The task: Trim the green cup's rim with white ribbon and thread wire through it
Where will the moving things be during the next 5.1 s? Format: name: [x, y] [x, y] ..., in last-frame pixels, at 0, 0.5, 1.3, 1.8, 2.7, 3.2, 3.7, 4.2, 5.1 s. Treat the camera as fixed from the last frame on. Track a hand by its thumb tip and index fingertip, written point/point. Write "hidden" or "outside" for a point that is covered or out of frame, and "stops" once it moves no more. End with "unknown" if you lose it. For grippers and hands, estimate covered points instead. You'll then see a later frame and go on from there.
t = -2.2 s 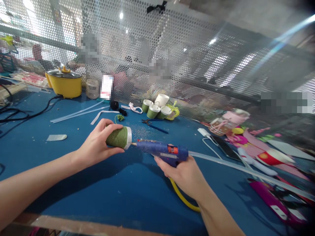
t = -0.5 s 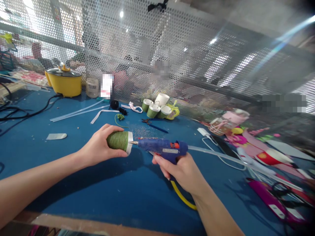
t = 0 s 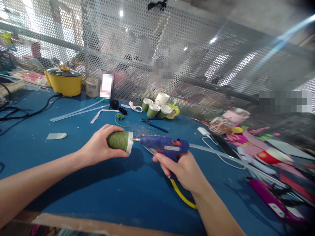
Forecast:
blue hot glue gun: [166, 146] [166, 146] [163, 147] [165, 145] [164, 146] [162, 145] [162, 147] [165, 142] [169, 135]
left hand: [127, 153]/[124, 132] [127, 153]/[124, 132] [127, 154]/[124, 133] [127, 154]/[124, 133] [127, 156]/[124, 136] [127, 156]/[124, 135] [127, 156]/[124, 135] [128, 154]/[125, 138] [125, 142]/[123, 132]
right hand: [156, 153]/[155, 163] [156, 153]/[155, 160] [154, 155]/[154, 163] [155, 151]/[154, 159] [154, 154]/[153, 161] [154, 152]/[154, 161] [153, 155]/[153, 163] [156, 150]/[155, 156] [160, 141]/[159, 143]

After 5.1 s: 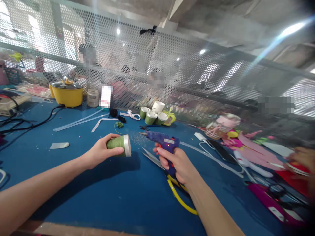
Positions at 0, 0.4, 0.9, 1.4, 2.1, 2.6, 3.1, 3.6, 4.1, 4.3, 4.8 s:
green yarn-wrapped cup with white rim: [120, 145] [121, 144] [123, 148] [125, 151] [125, 156] [118, 155] [117, 151] [117, 145] [119, 143] [119, 142] [119, 139]
blue hot glue gun: [164, 141] [164, 139] [158, 137] [152, 135] [157, 143] [160, 144] [159, 146] [156, 146] [157, 143] stops
left hand: [125, 148]/[123, 139] [118, 138]/[122, 138] [123, 155]/[125, 141] [126, 167]/[126, 143] [124, 165]/[130, 145] [110, 144]/[129, 153] [110, 142]/[127, 149] [109, 139]/[124, 139] [111, 142]/[124, 137] [112, 144]/[124, 134] [115, 145]/[122, 130]
right hand: [156, 147]/[156, 149] [159, 141]/[161, 150] [157, 138]/[165, 148] [151, 141]/[152, 147] [150, 149]/[154, 160] [152, 153]/[156, 162] [152, 155]/[157, 165] [150, 155]/[156, 166] [152, 151]/[156, 161] [151, 153]/[155, 164] [151, 151]/[155, 162]

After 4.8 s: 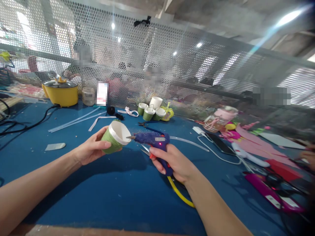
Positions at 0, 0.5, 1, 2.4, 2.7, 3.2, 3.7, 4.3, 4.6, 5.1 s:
green yarn-wrapped cup with white rim: [116, 137] [117, 140] [116, 140] [115, 135] [114, 134] [116, 140] stops
blue hot glue gun: [154, 139] [155, 137] [153, 139] [152, 139] [154, 139] [153, 139] [153, 139] [150, 140] [148, 142] [153, 137]
left hand: [111, 144]/[118, 127] [116, 151]/[120, 132] [114, 149]/[122, 137] [119, 146]/[111, 128] [119, 145]/[110, 128] [122, 146]/[117, 133] [123, 147]/[118, 136] [123, 148]/[117, 136] stops
right hand: [148, 147]/[153, 159] [150, 144]/[155, 156] [148, 146]/[152, 157] [145, 146]/[150, 159] [146, 146]/[150, 158] [144, 144]/[147, 157] [144, 144]/[146, 159] [141, 146]/[146, 165] [140, 147]/[143, 164] [143, 143]/[146, 157]

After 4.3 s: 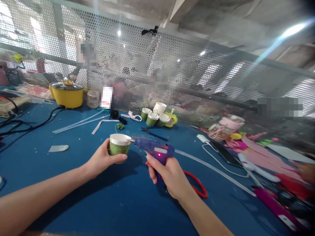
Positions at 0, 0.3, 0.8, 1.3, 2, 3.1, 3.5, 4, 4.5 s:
left hand: [127, 154]/[120, 142] [128, 156]/[123, 142] [128, 157]/[122, 142] [128, 159]/[127, 145] [123, 154]/[132, 147] [122, 158]/[130, 147] [122, 159]/[130, 146] [122, 163]/[130, 147] [124, 159]/[128, 143]
right hand: [147, 154]/[150, 174] [145, 155]/[147, 173] [149, 151]/[151, 166] [148, 152]/[149, 165] [150, 147]/[151, 161] [151, 149]/[154, 162] [151, 148]/[152, 160] [149, 148]/[151, 161] [148, 153]/[149, 164]

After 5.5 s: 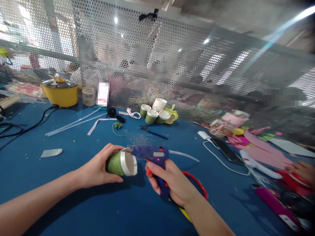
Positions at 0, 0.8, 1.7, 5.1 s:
green yarn-wrapped cup with white rim: [122, 164] [129, 143] [131, 139] [131, 139]
blue hot glue gun: [153, 154] [168, 134] [160, 137] [159, 140]
left hand: [123, 179]/[126, 150] [130, 156]/[129, 137] [114, 136]/[117, 128] unknown
right hand: [146, 162]/[149, 174] [161, 138]/[165, 145] [161, 139]/[165, 147] [167, 142]/[165, 145]

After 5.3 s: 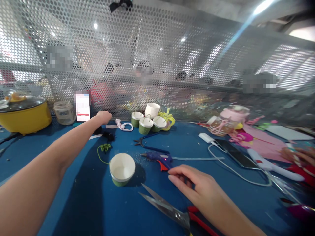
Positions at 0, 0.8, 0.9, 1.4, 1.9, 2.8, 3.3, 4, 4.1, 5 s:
thin silver wire: hidden [87, 136] [91, 167] outside [125, 226] hidden hidden hidden hidden hidden
right hand: [170, 174]/[168, 176] [169, 171]/[159, 163] [175, 168]/[162, 153] [203, 180]/[201, 186] outside/[220, 224] unknown

